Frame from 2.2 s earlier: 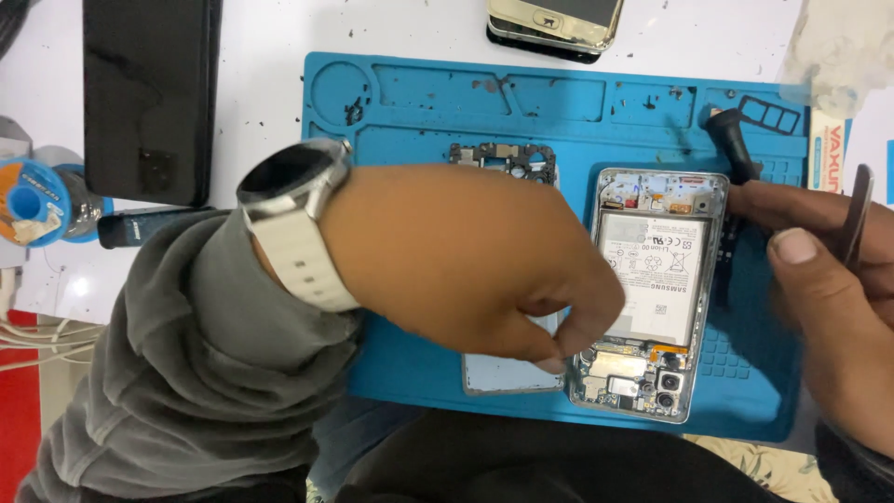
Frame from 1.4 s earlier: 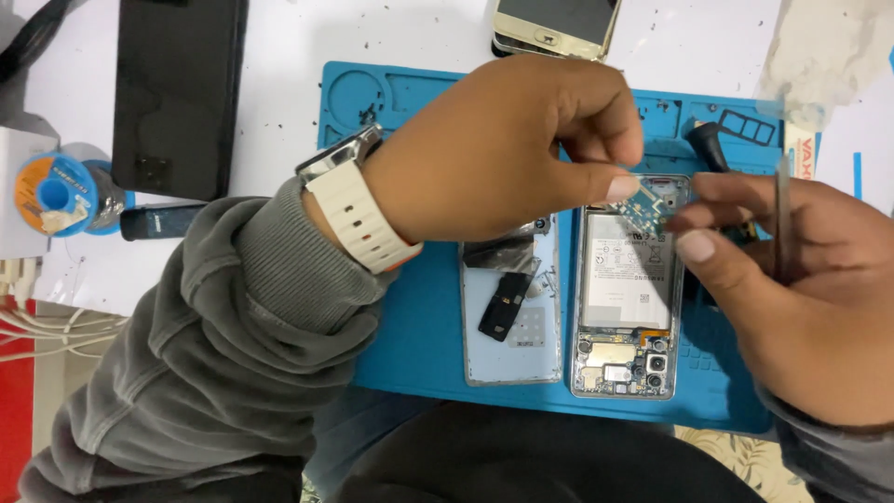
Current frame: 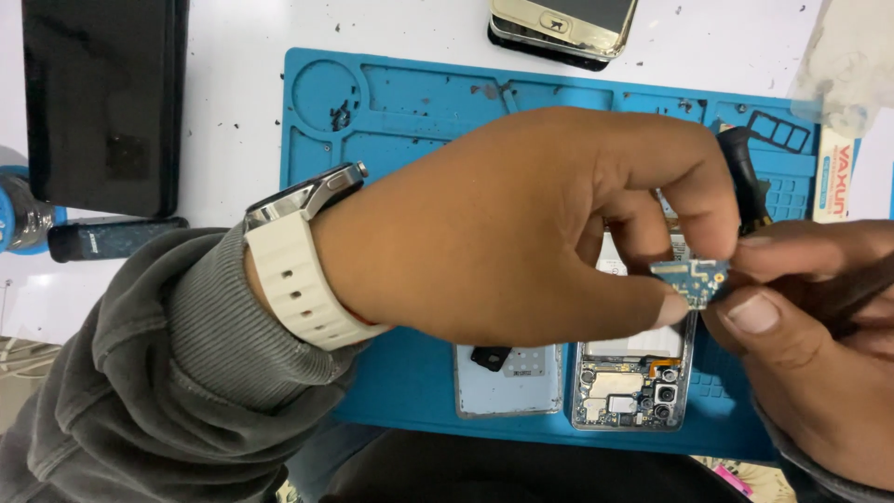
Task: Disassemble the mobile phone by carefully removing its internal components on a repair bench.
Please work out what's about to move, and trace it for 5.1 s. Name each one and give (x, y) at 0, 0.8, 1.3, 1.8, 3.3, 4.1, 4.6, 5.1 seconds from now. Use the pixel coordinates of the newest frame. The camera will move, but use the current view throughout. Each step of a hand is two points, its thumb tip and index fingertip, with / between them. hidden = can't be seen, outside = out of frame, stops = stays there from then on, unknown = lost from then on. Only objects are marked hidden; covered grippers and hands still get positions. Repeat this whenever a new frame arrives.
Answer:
small blue circuit board: (693, 281) (701, 304) (709, 291) (719, 284) (747, 278) (726, 267) (736, 263) (735, 270)
metal tweezers: (852, 291) hidden hidden (828, 352) (813, 323) (823, 352) (819, 331) (818, 324)
left hand: (664, 300)/(710, 249) (660, 311)/(719, 259) (668, 312)/(732, 259) (695, 297)/(713, 249) (714, 305)/(733, 270) (714, 300)/(725, 255) (710, 287)/(732, 249) (707, 293)/(731, 261)
right hand: (744, 294)/(759, 249) (757, 317)/(768, 261) (820, 327)/(810, 293) (865, 358)/(853, 367) (856, 279)/(784, 308) outside/(856, 335) (859, 301)/(821, 314) outside/(850, 306)

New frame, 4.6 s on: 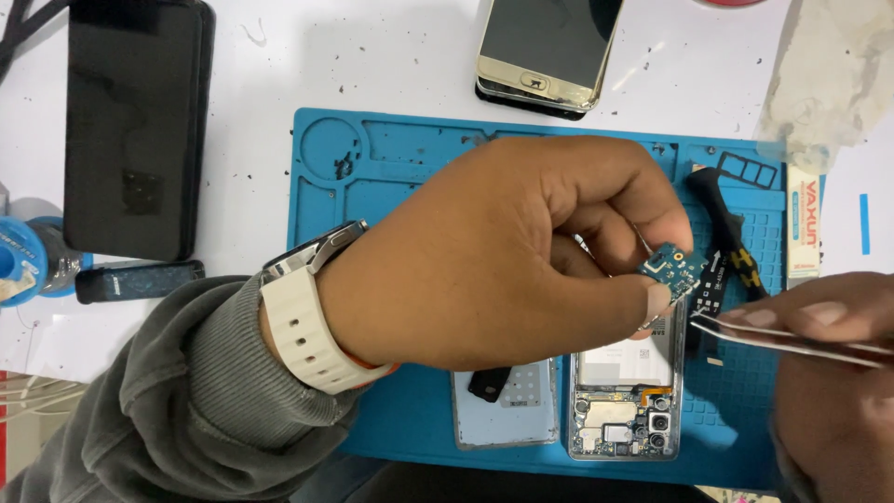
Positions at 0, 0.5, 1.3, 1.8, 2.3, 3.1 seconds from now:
metal tweezers: (789, 341) (781, 334) (739, 346) (777, 336) (770, 343) (752, 337)
left hand: (652, 295)/(669, 261) (650, 300)/(667, 272) (645, 290)/(662, 272) (642, 290)/(655, 269) (637, 291)/(634, 276) (637, 290)/(624, 275)
right hand: (820, 312)/(791, 326) (866, 357)/(810, 316) (860, 357)/(799, 347) (856, 357)/(806, 320) (842, 365)/(802, 327) (818, 391)/(814, 359)

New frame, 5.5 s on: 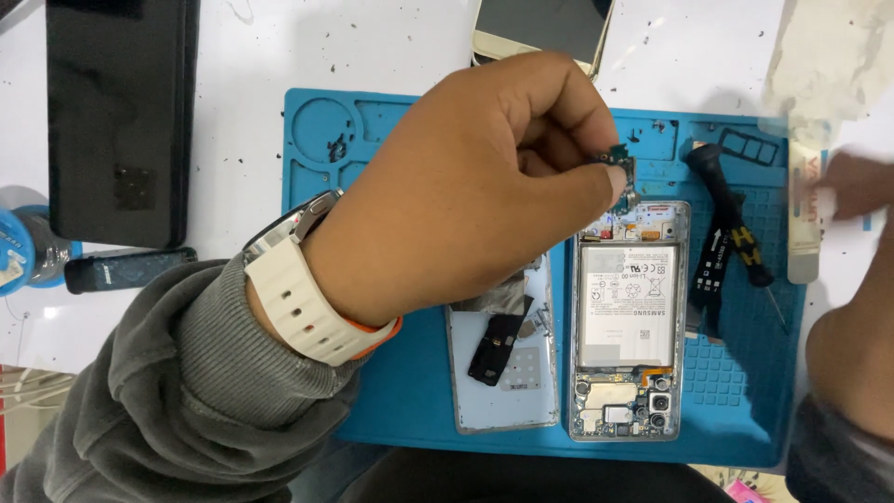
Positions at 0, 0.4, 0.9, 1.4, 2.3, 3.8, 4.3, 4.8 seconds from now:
small blue circuit board: (619, 179) (643, 194) (664, 204) (636, 204) (615, 213) (623, 218) stops
metal tweezers: hidden hidden hidden (713, 215) (657, 232) (667, 234) stops
left hand: (613, 179)/(604, 161) (611, 189)/(596, 185) (638, 200)/(616, 213) (570, 216)/(558, 223) (577, 208)/(580, 207) (570, 210)/(544, 243) (572, 209)/(547, 240) (573, 211)/(552, 235)
right hand: (857, 223)/(841, 258) (821, 218)/(760, 202) (698, 200)/(715, 195) (693, 198)/(680, 183) (676, 226)/(643, 188) (687, 235)/(651, 204) (678, 231)/(664, 200) (683, 235)/(668, 198)

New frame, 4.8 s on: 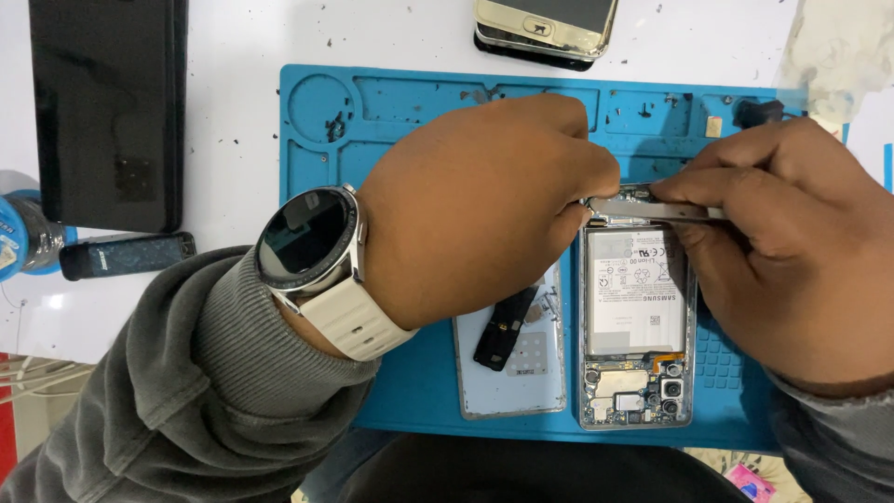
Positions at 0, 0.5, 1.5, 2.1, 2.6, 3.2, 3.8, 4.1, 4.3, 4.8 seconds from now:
small blue circuit board: (629, 197) (630, 206) (630, 224) (629, 231) (628, 232) (631, 237) (630, 242) stops
metal tweezers: (673, 211) (668, 224) (663, 220) (660, 218) (654, 220) (653, 226) (650, 231) (655, 230) (660, 227) (662, 225)
opened Samsung phone with exposed battery: (637, 307) (637, 311) (637, 318) (634, 319) (631, 320) (635, 322) (628, 328) stops
left hand: (575, 188)/(553, 214) (574, 193)/(541, 229) (569, 199)/(544, 226) (541, 193)/(546, 220) (552, 205)/(563, 219) (586, 231)/(569, 225) (589, 248)/(590, 221) (588, 245)/(586, 224) stops
right hand: (690, 213)/(675, 174) (689, 230)/(677, 185) (688, 230)/(680, 192) (675, 224)/(678, 197) (677, 223)/(675, 202) (676, 223)/(676, 210) (673, 236)/(673, 211) (670, 235)/(676, 223) (674, 231)/(678, 221) (669, 235)/(685, 214)

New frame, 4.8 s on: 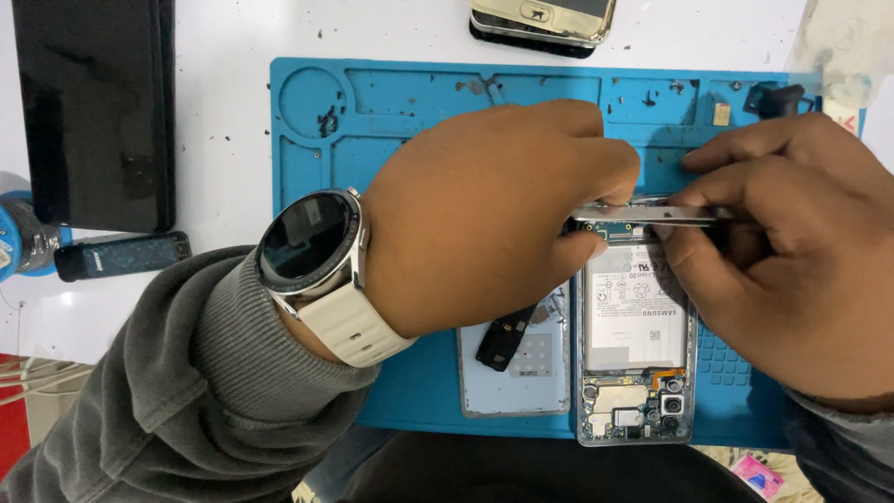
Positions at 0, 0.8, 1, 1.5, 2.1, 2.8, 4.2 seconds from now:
metal tweezers: (666, 215) (680, 210) (660, 296) (635, 344) (649, 338) (634, 354) (616, 368)
left hand: (586, 233)/(586, 210) (587, 188)/(568, 213) (594, 204)/(561, 216) (575, 209)/(548, 223) (582, 212)/(542, 233) (579, 218)/(544, 238) (570, 231)/(536, 245)
right hand: (674, 225)/(691, 204) (687, 214)/(691, 201) (681, 273)/(649, 229) (661, 322)/(623, 241) (650, 310)/(643, 231) (638, 337)/(619, 251) (646, 371)/(613, 265)

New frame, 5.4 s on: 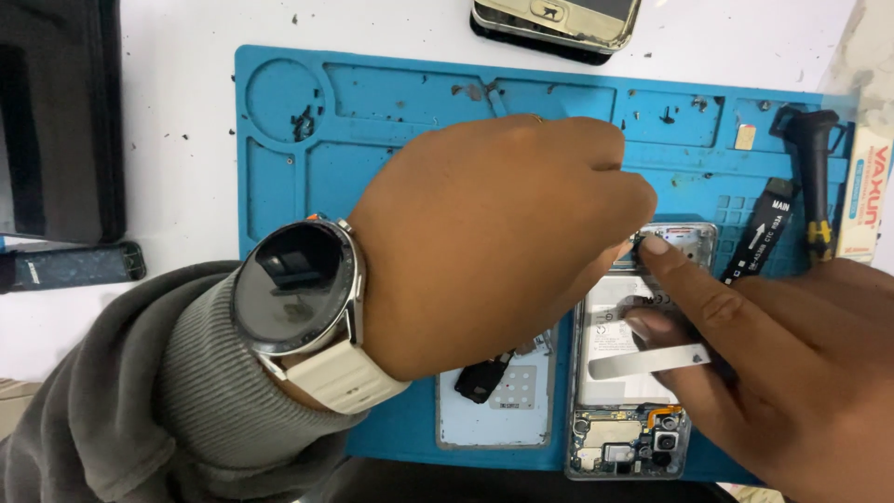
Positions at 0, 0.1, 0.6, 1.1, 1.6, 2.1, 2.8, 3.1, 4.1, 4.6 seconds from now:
small blue circuit board: (637, 246) (636, 247) (623, 241) (649, 239) (619, 244) (622, 235) (644, 244) (638, 237) (620, 237) (619, 239)
metal tweezers: (664, 359) (659, 362) (653, 353) (685, 376) (630, 356) (632, 369) (625, 360) (636, 353) (742, 273) (745, 279)
left hand: (605, 238)/(566, 249) (606, 235)/(569, 245) (589, 218)/(556, 226) (508, 261)/(533, 283) (485, 280)/(487, 304) (494, 266)/(543, 305) (477, 259)/(513, 267) (496, 252)/(533, 247) (506, 242)/(481, 270) (508, 243)/(478, 270)
right hand: (659, 350)/(647, 250) (659, 350)/(648, 248) (661, 341)/(648, 242) (685, 337)/(664, 266) (622, 339)/(623, 258) (610, 334)/(610, 260) (627, 361)/(604, 256) (620, 326)/(601, 256) (707, 265)/(726, 247) (688, 269)/(701, 255)

